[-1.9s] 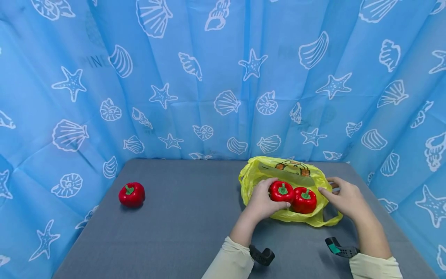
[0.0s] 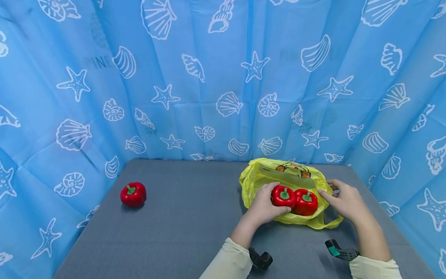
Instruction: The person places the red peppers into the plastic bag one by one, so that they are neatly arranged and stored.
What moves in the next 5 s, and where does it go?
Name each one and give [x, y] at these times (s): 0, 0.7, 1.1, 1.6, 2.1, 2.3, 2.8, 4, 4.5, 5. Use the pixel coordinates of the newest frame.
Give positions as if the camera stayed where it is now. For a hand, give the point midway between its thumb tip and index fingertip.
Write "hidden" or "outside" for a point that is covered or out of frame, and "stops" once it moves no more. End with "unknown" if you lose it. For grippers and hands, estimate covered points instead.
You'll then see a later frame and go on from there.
left hand: [290, 196] [289, 197] [289, 197] [288, 196] [287, 194] [286, 191] [287, 190] [287, 190] [287, 188] [280, 181]

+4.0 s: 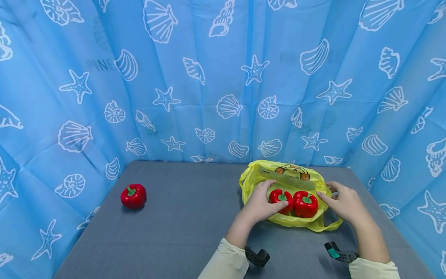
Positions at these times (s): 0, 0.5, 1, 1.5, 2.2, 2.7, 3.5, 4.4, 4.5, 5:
left hand: [286, 193] [286, 190] [280, 183] [267, 177] [258, 174] [241, 173] [172, 172] [127, 186] [127, 187] [130, 189]

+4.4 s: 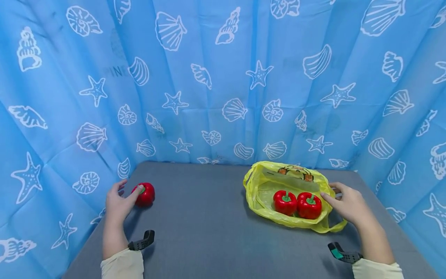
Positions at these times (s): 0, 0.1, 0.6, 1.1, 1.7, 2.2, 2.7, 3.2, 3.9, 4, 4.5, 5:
red bell pepper: [144, 195] [144, 195] [144, 195] [144, 195] [142, 192] [142, 193] [142, 193] [143, 192] [148, 189] [151, 188] [157, 185] [164, 184]
left hand: [137, 184] [137, 185] [140, 187] [144, 187] [147, 191] [147, 191] [147, 193] [148, 193] [153, 189] [156, 188] [163, 185] [170, 183]

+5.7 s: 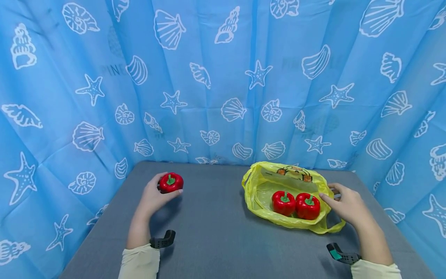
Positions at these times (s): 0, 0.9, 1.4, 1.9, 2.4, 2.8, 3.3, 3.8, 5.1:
red bell pepper: [171, 184] [179, 183] [183, 184] [188, 184] [192, 184] [194, 185] [198, 186] [201, 186] [213, 192]
left hand: [178, 183] [186, 182] [190, 182] [195, 183] [199, 182] [202, 184] [205, 185] [209, 186] [221, 191]

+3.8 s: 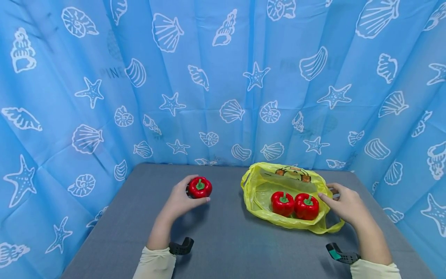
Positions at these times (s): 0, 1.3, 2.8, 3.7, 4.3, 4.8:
red bell pepper: [200, 188] [212, 193] [250, 185] [264, 193] stops
left hand: [208, 187] [220, 192] [258, 184] [273, 193] [272, 195] [271, 197]

